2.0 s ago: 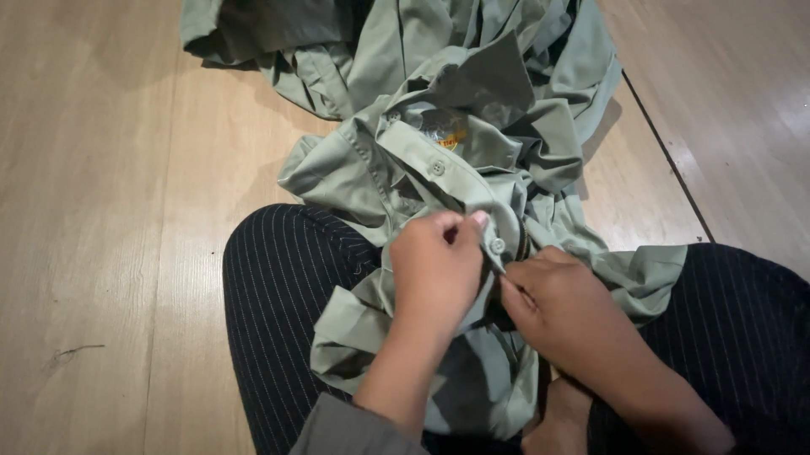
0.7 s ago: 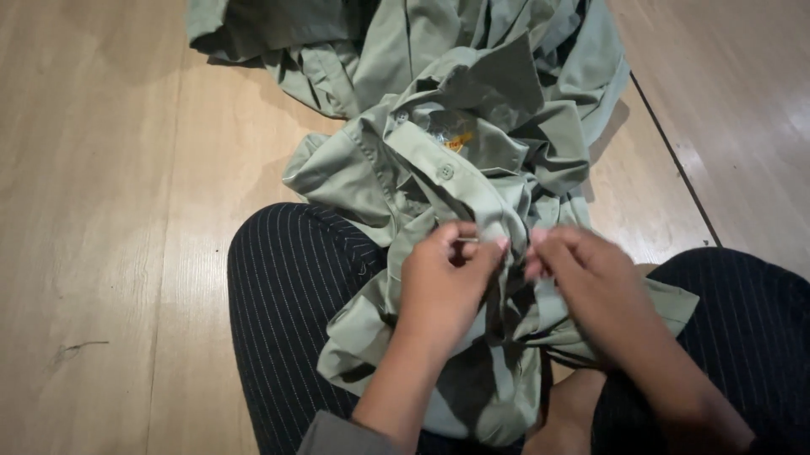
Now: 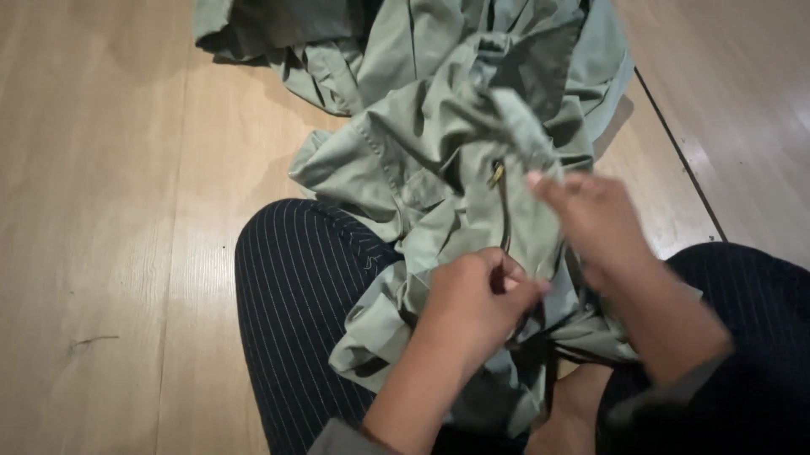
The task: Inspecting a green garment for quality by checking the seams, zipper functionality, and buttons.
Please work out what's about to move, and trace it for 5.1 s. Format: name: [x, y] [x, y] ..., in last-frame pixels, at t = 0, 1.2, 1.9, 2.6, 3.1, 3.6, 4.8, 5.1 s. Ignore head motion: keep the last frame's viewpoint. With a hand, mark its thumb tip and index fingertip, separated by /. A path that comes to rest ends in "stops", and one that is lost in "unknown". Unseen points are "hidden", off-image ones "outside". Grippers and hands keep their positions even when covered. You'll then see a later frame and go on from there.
green button-up shirt with zipper pocket: [471, 202] [471, 214] [473, 169] [476, 207] [476, 211] stops
left hand: [537, 288]/[521, 292] [457, 369]/[466, 335] [505, 218]/[514, 199] [479, 283]/[471, 286] [490, 285]/[493, 293] [486, 282]/[489, 285] [478, 286]/[478, 295] [488, 299]/[479, 301]
right hand: [527, 183]/[534, 200] [522, 342]/[516, 334] [521, 234]/[529, 231] [510, 285]/[517, 292] [500, 289]/[501, 278] [515, 282]/[493, 280] [485, 303]/[485, 304] [493, 302]/[488, 299]

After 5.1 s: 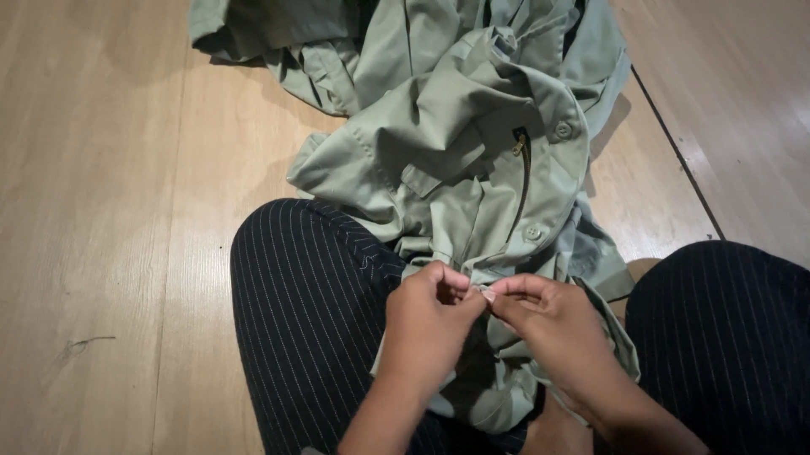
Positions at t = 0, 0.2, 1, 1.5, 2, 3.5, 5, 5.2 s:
green button-up shirt with zipper pocket: [471, 209] [470, 208] [470, 202] [477, 181] [472, 203] stops
left hand: [483, 294]/[474, 296] [488, 294]/[469, 299] [449, 235]/[446, 256] [493, 212]/[496, 218] [455, 324]/[443, 308] [514, 289]/[523, 261] [528, 264]/[530, 255] [537, 269]/[542, 258]
right hand: [488, 297]/[484, 294] [488, 298]/[481, 298] [509, 326]/[508, 290] [531, 323]/[529, 327] [537, 322]/[551, 327] [546, 264]/[547, 269] [540, 292]/[541, 292] [540, 285]/[534, 275]

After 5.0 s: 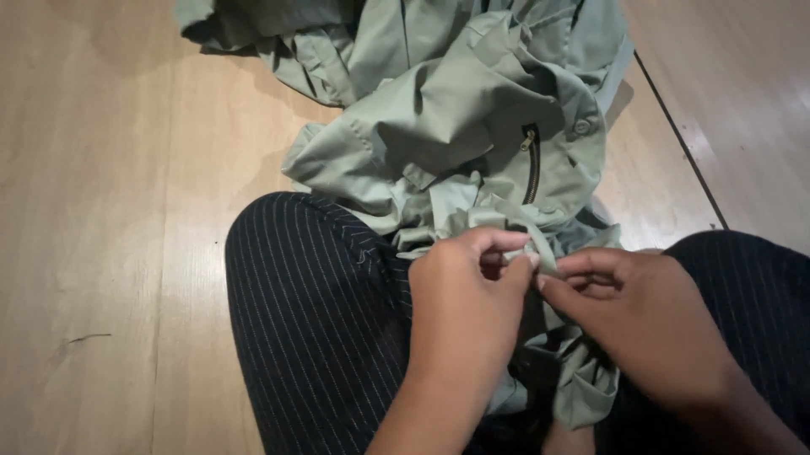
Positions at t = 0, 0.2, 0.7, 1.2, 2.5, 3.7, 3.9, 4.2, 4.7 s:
left hand: [530, 257]/[532, 247] [539, 263]/[544, 250] [549, 278]/[558, 275] [548, 263]/[548, 256] [516, 276]/[525, 248] [554, 302]/[539, 254] [528, 268]/[539, 250] [540, 274]/[551, 264] [542, 273]/[546, 262]
right hand: [542, 285]/[543, 286] [542, 278]/[536, 268] [561, 262]/[531, 273] [585, 260]/[551, 272] [526, 311]/[525, 280] [564, 267]/[546, 267] [556, 277]/[534, 274] [557, 278]/[529, 280] [564, 280]/[531, 277]

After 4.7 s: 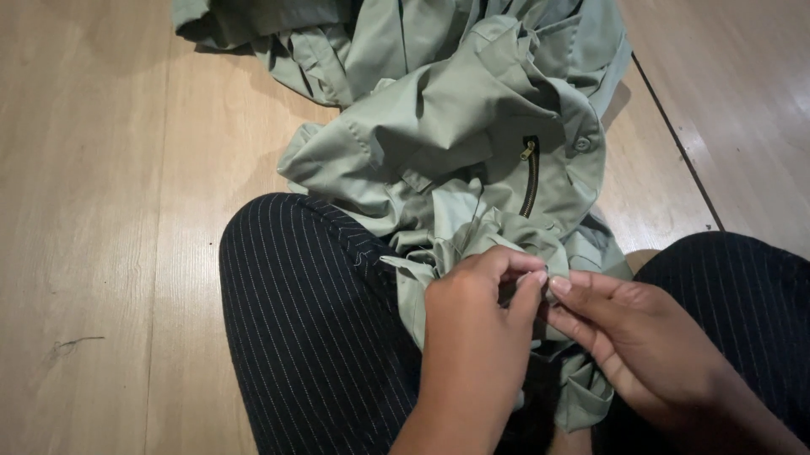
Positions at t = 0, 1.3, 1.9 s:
left hand: [537, 278]/[541, 267] [516, 282]/[511, 287] [505, 278]/[512, 277]
right hand: [560, 284]/[526, 281] [523, 306]/[520, 306] [526, 300]/[521, 291]

